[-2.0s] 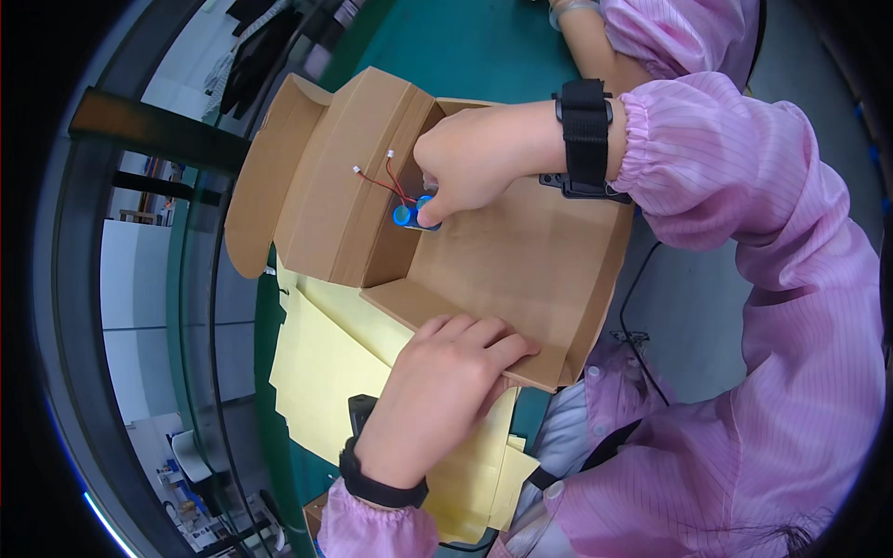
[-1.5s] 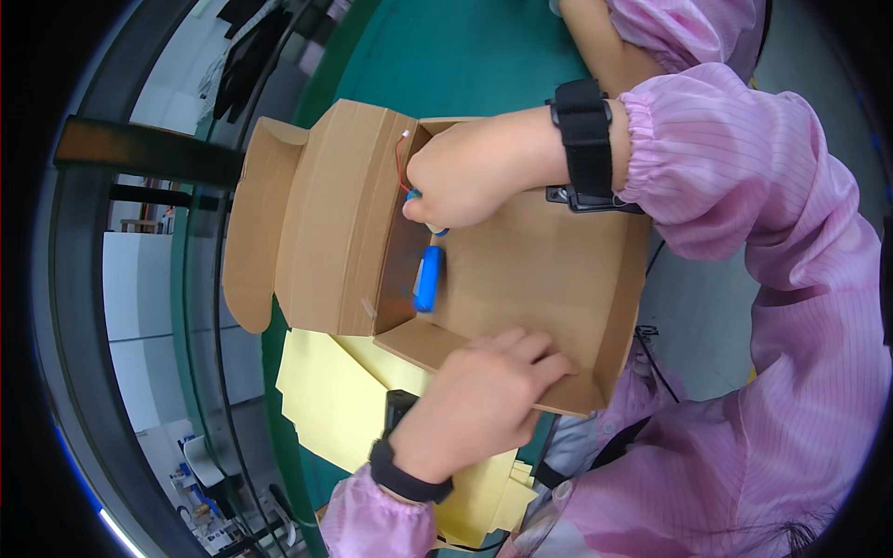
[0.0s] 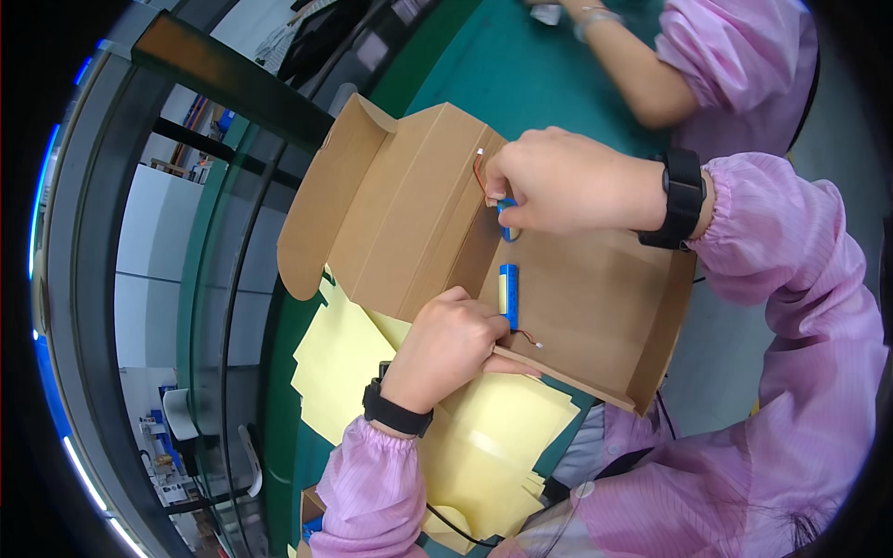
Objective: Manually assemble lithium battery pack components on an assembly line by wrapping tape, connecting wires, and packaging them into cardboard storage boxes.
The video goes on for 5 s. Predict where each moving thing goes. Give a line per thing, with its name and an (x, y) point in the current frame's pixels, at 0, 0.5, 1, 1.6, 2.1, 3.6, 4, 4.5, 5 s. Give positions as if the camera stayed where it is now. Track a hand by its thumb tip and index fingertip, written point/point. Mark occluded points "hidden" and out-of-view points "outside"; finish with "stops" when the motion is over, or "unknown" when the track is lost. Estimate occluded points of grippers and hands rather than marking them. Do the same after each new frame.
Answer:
open brown cardboard box: (533, 286) (539, 275) (539, 275) (539, 275) (539, 275) (542, 268) (544, 287) stops
blue battery with wire lead: (508, 296) (508, 296) (514, 274) (502, 242) (508, 243) hidden (558, 232) stops
blue battery with wire lead: (508, 219) (529, 174) (522, 214) stops
blue battery with wire lead: (609, 204) (609, 204) (585, 194) (559, 183) (537, 187) (530, 175) stops
left hand: (526, 377)/(497, 337) (485, 353)/(463, 344) (527, 298)/(491, 306) (512, 260)/(486, 264) (520, 250)/(491, 236) (554, 415)/(576, 364) (543, 406)/(576, 384) (543, 398)/(548, 397) (550, 405)/(568, 393)
right hand: (517, 216)/(517, 198) (530, 162)/(532, 141) (585, 218)/(592, 204) (576, 186)/(556, 172) (539, 152)/(535, 145) (633, 227)/(621, 190) (627, 246)/(622, 217) (624, 235)/(620, 208) (611, 227)/(610, 203)

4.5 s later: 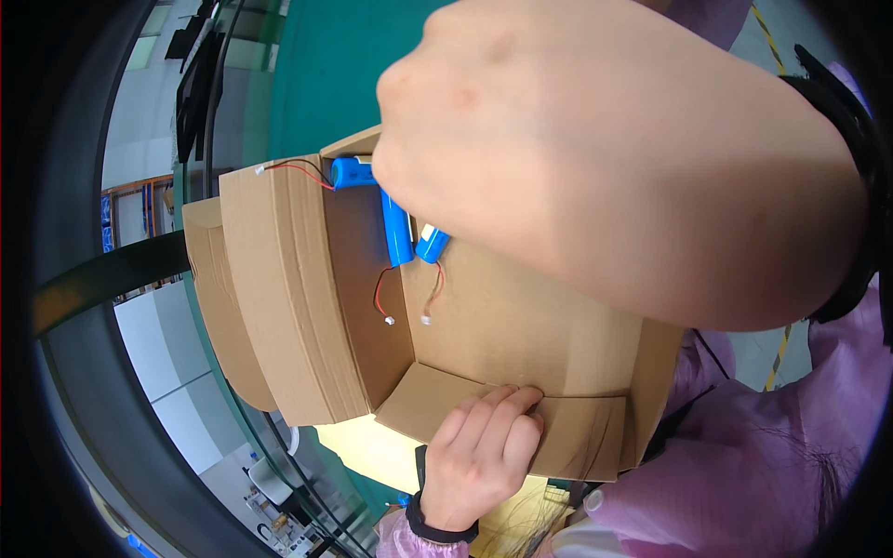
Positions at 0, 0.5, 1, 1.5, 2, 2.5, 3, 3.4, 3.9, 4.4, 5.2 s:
open brown cardboard box: (453, 300) (452, 299) (443, 302) (438, 301) (439, 302) (436, 299) (410, 306) (399, 323) (439, 284) (445, 294) (428, 281)
blue battery with wire lead: (434, 240) (434, 240) (434, 240) (434, 240) (434, 240) (434, 240) (434, 240) hidden hidden hidden (378, 165)
blue battery with wire lead: (359, 172) (359, 172) (359, 172) (359, 172) (359, 172) (359, 172) (359, 172) (359, 172) (359, 172) (361, 163) (365, 150)
left hand: (523, 420)/(524, 423) (531, 431)/(548, 414) (435, 408)/(440, 378) (444, 409)/(447, 382) (475, 414)/(481, 387) (455, 411)/(468, 386) (474, 451)/(435, 393) (550, 449)/(550, 415) (540, 427)/(569, 396) (520, 452)/(544, 416) (559, 440)/(545, 403)
right hand: (551, 176)/(525, 139) (525, 173)/(504, 139) (491, 189)/(470, 158) (473, 182)/(458, 151) (481, 170)/(470, 143) (496, 153)/(488, 126) (509, 187)/(491, 165) (466, 226)/(461, 209) (490, 200)/(471, 185) (552, 169)/(534, 158) (423, 123)/(402, 116)

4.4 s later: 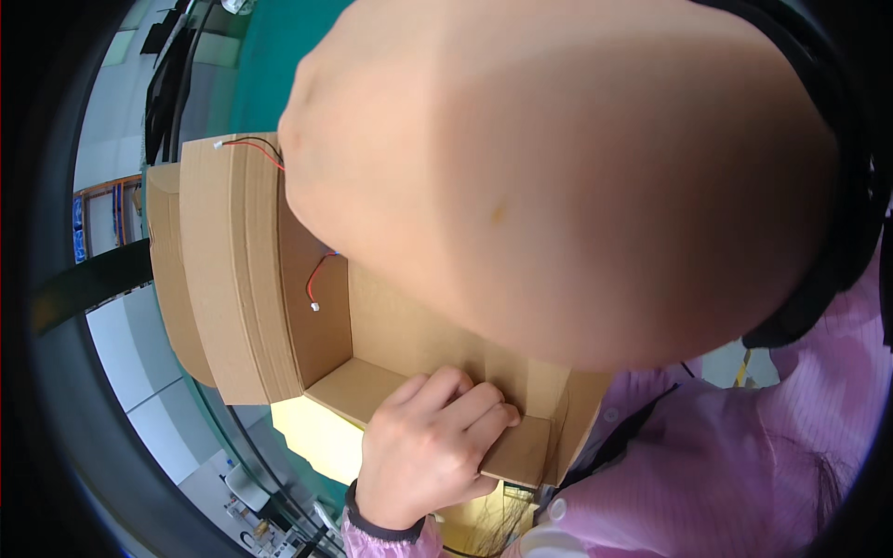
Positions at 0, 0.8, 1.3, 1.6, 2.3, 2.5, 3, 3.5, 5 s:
open brown cardboard box: (398, 307) (375, 299) (370, 273) stops
blue battery with wire lead: hidden (320, 189) (326, 172) (326, 142) (362, 134) (358, 137) (349, 171) stops
blue battery with wire lead: (343, 231) (343, 231) (350, 170) hidden hidden hidden (318, 170) (303, 190) (303, 190)
blue battery with wire lead: (321, 174) (319, 163) (330, 148) (329, 127) (355, 151) (363, 153) (335, 191) (320, 196) (320, 196)
glossy yellow tape backing sheet: (481, 523) (481, 523) (481, 523) (481, 523) (481, 523) (481, 523) (481, 523) (481, 523) (462, 484)
left hand: (480, 456)/(502, 422) (517, 445)/(502, 409) (372, 233)/(376, 231) (376, 196)/(386, 200) (294, 124)/(272, 113) (304, 127)/(286, 121) (300, 198)/(240, 161) outside (416, 455)/(402, 439)
right hand: (503, 182)/(485, 172) (373, 139)/(351, 133) (374, 136)/(326, 117) (387, 126)/(314, 98) (405, 146)/(370, 85) (403, 142)/(388, 68) (414, 169)/(394, 61) (509, 548)/(468, 546) (401, 465)/(393, 453)

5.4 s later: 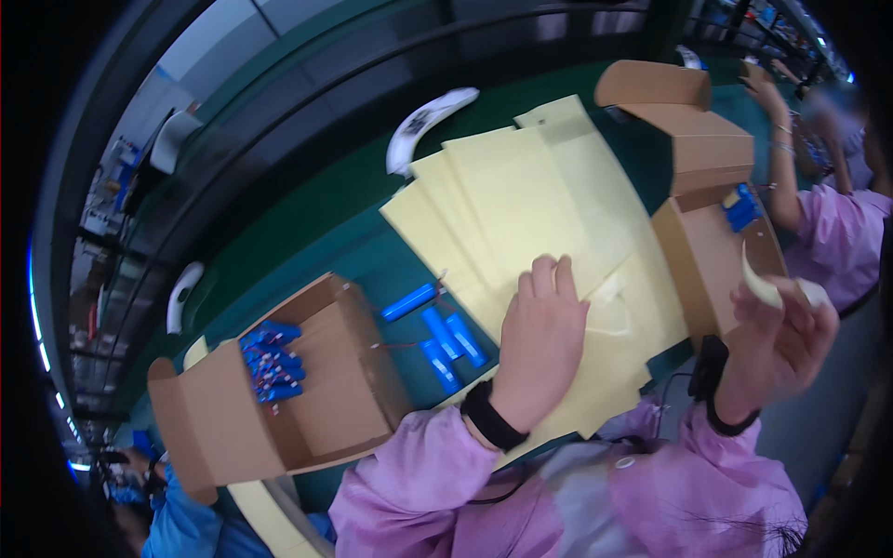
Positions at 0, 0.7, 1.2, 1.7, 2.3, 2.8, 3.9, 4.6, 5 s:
blue battery with wire lead: (465, 339) (480, 330) (420, 333) (415, 325) (412, 326) (406, 325) (406, 339) (402, 395) (581, 412)
small yellow tape piece: (760, 283) (474, 212) (455, 290) (440, 313) (433, 317) (428, 316) (425, 336) hidden hidden
glossy yellow tape backing sheet: (586, 365) (530, 395) (530, 395) (530, 395) (530, 395) (530, 395) (530, 395) (560, 383) (575, 364)
left hand: (585, 306)/(573, 277) (499, 339)/(466, 346) (404, 333)/(432, 309) (401, 334)/(403, 286) (403, 337)/(404, 289) (399, 339)/(397, 289) (402, 338)/(396, 304) (337, 391)/(425, 403) (594, 444)/(555, 408)
right hand: (773, 298)/(814, 279) (507, 314)/(513, 212) (505, 406)/(484, 266) (501, 413)/(476, 276) (497, 410)/(467, 276) (495, 410)/(453, 287) (496, 375)/(450, 353) (634, 349)/(614, 323) (650, 327)/(637, 288)

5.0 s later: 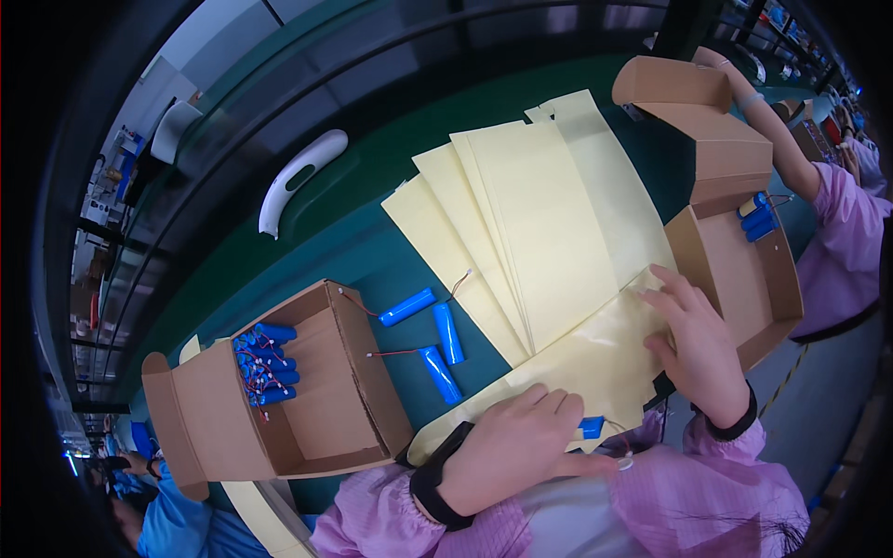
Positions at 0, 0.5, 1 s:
blue battery with wire lead: (583, 428) (633, 388) (575, 310)
glossy yellow tape backing sheet: (579, 374) (574, 362) (605, 379)
left hand: (594, 462)/(556, 423) (625, 403)/(617, 363) (611, 348)/(585, 313)
right hand: (659, 340)/(648, 300) (660, 317)/(647, 281) (662, 314)/(656, 259)

